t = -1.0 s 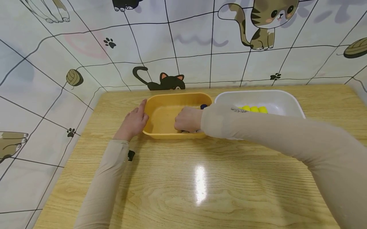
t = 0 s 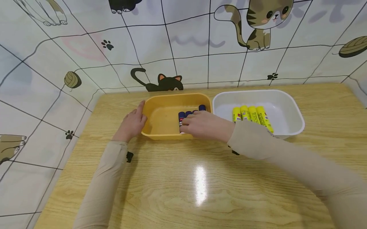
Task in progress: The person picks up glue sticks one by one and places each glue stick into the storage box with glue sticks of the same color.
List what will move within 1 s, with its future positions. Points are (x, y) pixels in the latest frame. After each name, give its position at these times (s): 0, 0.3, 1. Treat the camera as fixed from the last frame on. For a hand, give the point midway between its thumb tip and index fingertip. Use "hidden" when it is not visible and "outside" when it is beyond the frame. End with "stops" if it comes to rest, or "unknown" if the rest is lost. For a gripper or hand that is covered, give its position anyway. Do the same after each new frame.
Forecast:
right hand: (189, 132) (199, 130) (234, 130)

